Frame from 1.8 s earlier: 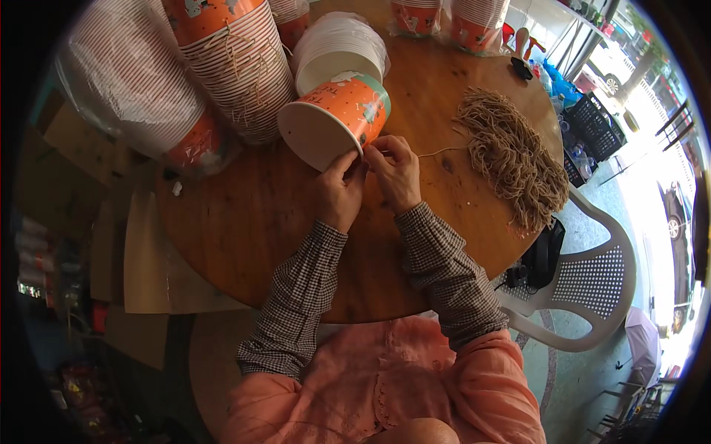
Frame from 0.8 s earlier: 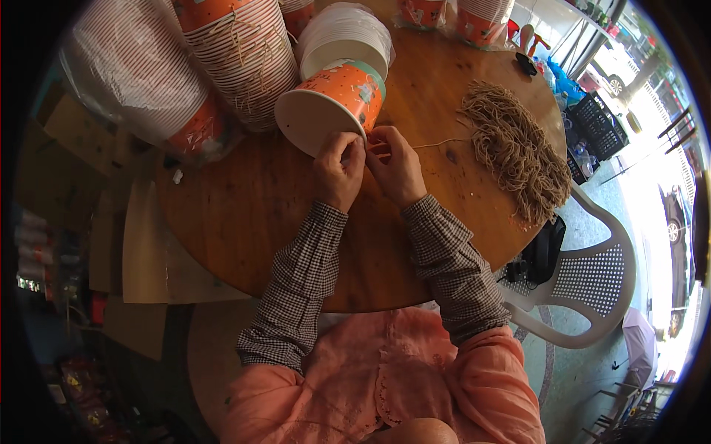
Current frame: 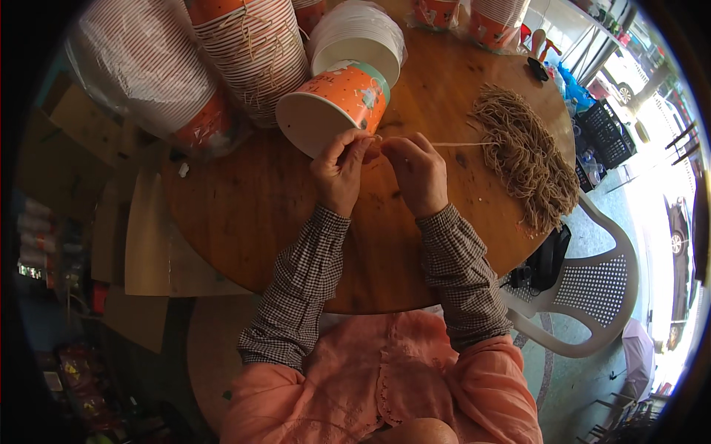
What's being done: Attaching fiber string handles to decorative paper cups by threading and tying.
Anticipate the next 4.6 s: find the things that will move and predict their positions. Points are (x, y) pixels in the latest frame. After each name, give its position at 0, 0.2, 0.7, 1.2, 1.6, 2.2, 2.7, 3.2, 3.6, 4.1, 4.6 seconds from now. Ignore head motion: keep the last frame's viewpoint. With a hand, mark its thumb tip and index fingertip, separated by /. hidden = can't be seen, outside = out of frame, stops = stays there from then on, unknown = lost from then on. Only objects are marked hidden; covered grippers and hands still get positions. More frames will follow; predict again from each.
tan fiber string: (438, 144) (435, 139) (404, 158) (441, 154) (393, 147) (392, 144) (397, 137) (390, 169) (400, 168) (381, 163) (383, 169)
left hand: (368, 137)/(368, 132) (368, 139)/(369, 135) (373, 144)/(381, 144) (369, 138)/(378, 137) (379, 141)/(380, 135) (377, 146)/(367, 142) (365, 137)/(360, 138) (377, 147)/(386, 149) (370, 145)/(379, 147) (367, 142)/(375, 143) (369, 141)/(372, 141)
right hand: (391, 149)/(389, 144) (386, 158)/(382, 149) (404, 139)/(405, 130) (385, 153)/(384, 139) (398, 143)/(402, 140) (397, 147)/(406, 144) (415, 138)/(420, 134) (384, 148)/(388, 142) (402, 137)/(400, 135) (385, 147)/(389, 142) (385, 150)/(388, 145)

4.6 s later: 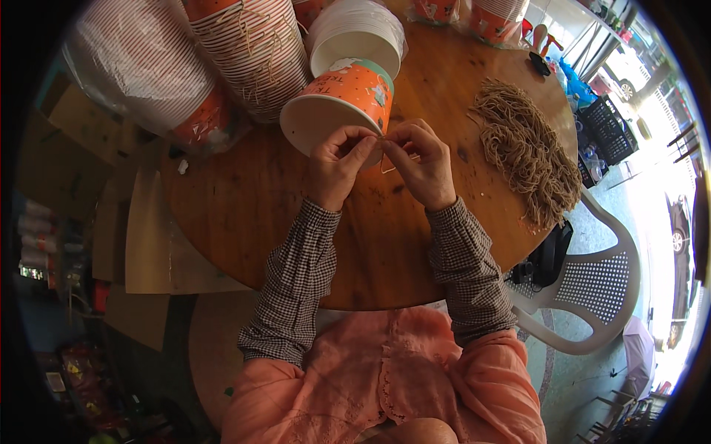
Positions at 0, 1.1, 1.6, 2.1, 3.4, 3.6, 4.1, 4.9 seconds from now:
orange patterned paper cup: (339, 105) (334, 106) (335, 106) (337, 99) (334, 101) (333, 100) (337, 94) (373, 113)
tan fiber string: (384, 164) (382, 156) (377, 159) (381, 144) (387, 147) (388, 150) (402, 139) (459, 163)
left hand: (371, 135)/(374, 136) (363, 130)/(374, 132) (370, 136)/(379, 138) (368, 131)/(374, 135) (376, 151)/(382, 131) (383, 151)/(385, 138) (375, 142)/(378, 134) (388, 177)/(395, 175)
right hand: (387, 145)/(390, 140) (389, 144)/(390, 140) (388, 144)/(388, 148) (394, 141)/(391, 149) (399, 141)/(396, 140) (400, 142)/(398, 138) (434, 135)/(434, 121) (480, 146)/(471, 137)

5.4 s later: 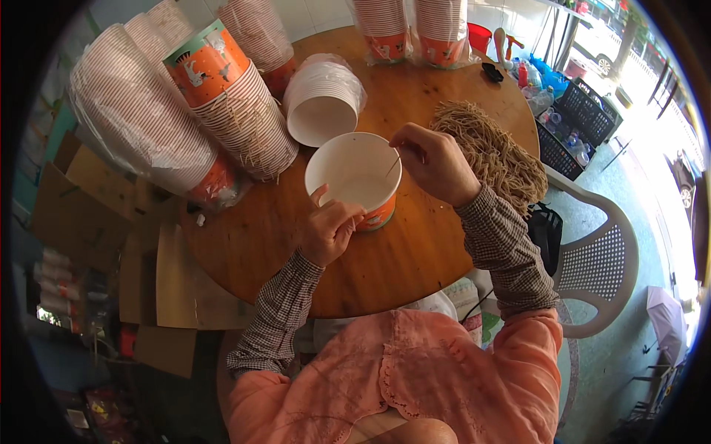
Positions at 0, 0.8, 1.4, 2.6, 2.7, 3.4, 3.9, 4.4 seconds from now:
orange patterned paper cup: (353, 180) (345, 202) (328, 206) stops
tan fiber string: (393, 163) (380, 202) (362, 213) (363, 242) (372, 235) (371, 234) (373, 215) (377, 199)
left hand: (361, 217)/(360, 213) (301, 202)/(300, 200) (359, 256)/(386, 246) (365, 283)/(361, 276) (369, 280)/(361, 274) (369, 264)/(362, 263) (365, 251)/(359, 242) (357, 231)/(358, 213)
right hand: (406, 147)/(400, 142) (439, 203)/(438, 204) (406, 214)/(399, 225) (380, 280)/(376, 273) (383, 276)/(382, 270) (385, 271)/(389, 265) (406, 206)/(408, 204) (383, 224)/(380, 220)

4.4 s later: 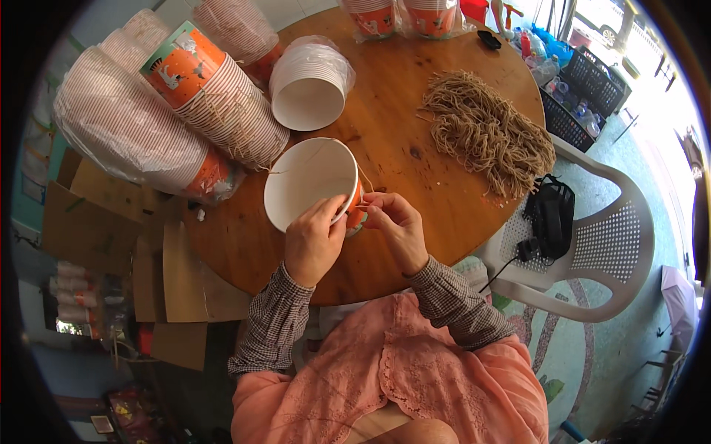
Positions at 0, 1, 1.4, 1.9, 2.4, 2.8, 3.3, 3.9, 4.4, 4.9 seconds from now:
orange patterned paper cup: (314, 185) (330, 175) (334, 175) (331, 167) (334, 168) (336, 168) (336, 167) (336, 173) (345, 178) (344, 178)
tan fiber string: (366, 180) (382, 147) (344, 199) (322, 180) (326, 180) (329, 178) (331, 173) (332, 173) (338, 172) (336, 181)
left hand: (345, 215)/(344, 196) (344, 216)/(341, 211) (342, 216)/(339, 212) (314, 185)/(307, 181) (331, 188)/(321, 184) (331, 189)/(332, 185) (339, 191)/(341, 181) (335, 193)/(340, 194) stops
right hand: (373, 205)/(371, 201) (385, 190)/(382, 182) (341, 187)/(341, 179) (326, 185)/(332, 180) (332, 180)/(332, 173) (336, 182)/(333, 173) (337, 179)/(331, 171) (338, 160)/(331, 151) (341, 153)/(341, 143) (341, 175)/(339, 170)

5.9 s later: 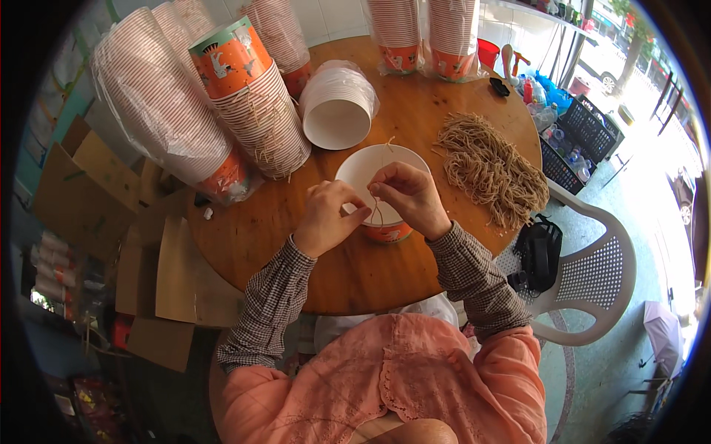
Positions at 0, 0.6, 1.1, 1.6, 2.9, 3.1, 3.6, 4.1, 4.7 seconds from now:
tan fiber string: (377, 203) (378, 178) (384, 167) (388, 175) (384, 171) (384, 171) (385, 172) (384, 170) (368, 198)
left hand: (365, 207)/(365, 196) (351, 200)/(361, 202) (362, 203)/(371, 205) (357, 199)/(356, 194) (353, 201)/(363, 205) (351, 198)/(362, 201) (358, 207)/(359, 206) (347, 209)/(350, 211) (346, 224)/(346, 221)
right hand: (378, 187)/(378, 185) (389, 199)/(389, 193) (376, 198)/(369, 193) (374, 207)/(374, 200) (373, 207)/(372, 198) (371, 209)/(367, 195) (378, 196)/(373, 192) (373, 198)/(376, 196) (379, 191)/(382, 189)

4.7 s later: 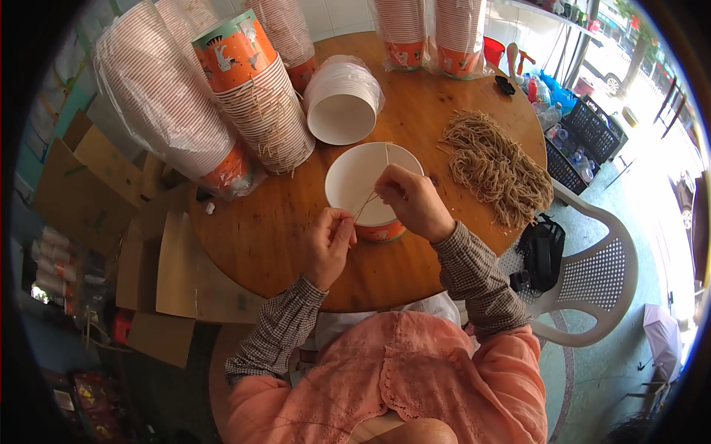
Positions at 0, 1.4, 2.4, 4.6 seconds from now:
orange patterned paper cup: (373, 190) (380, 182) (326, 33) (228, 58)
tan fiber string: (372, 194) (421, 148) hidden hidden
left hand: (349, 220)/(350, 217) (366, 211)/(360, 210) (262, 37)/(262, 41) (331, 150)/(325, 146)
right hand: (384, 187)/(386, 185) (443, 157)/(445, 155) (418, 248)/(413, 240) (378, 138)/(380, 120)

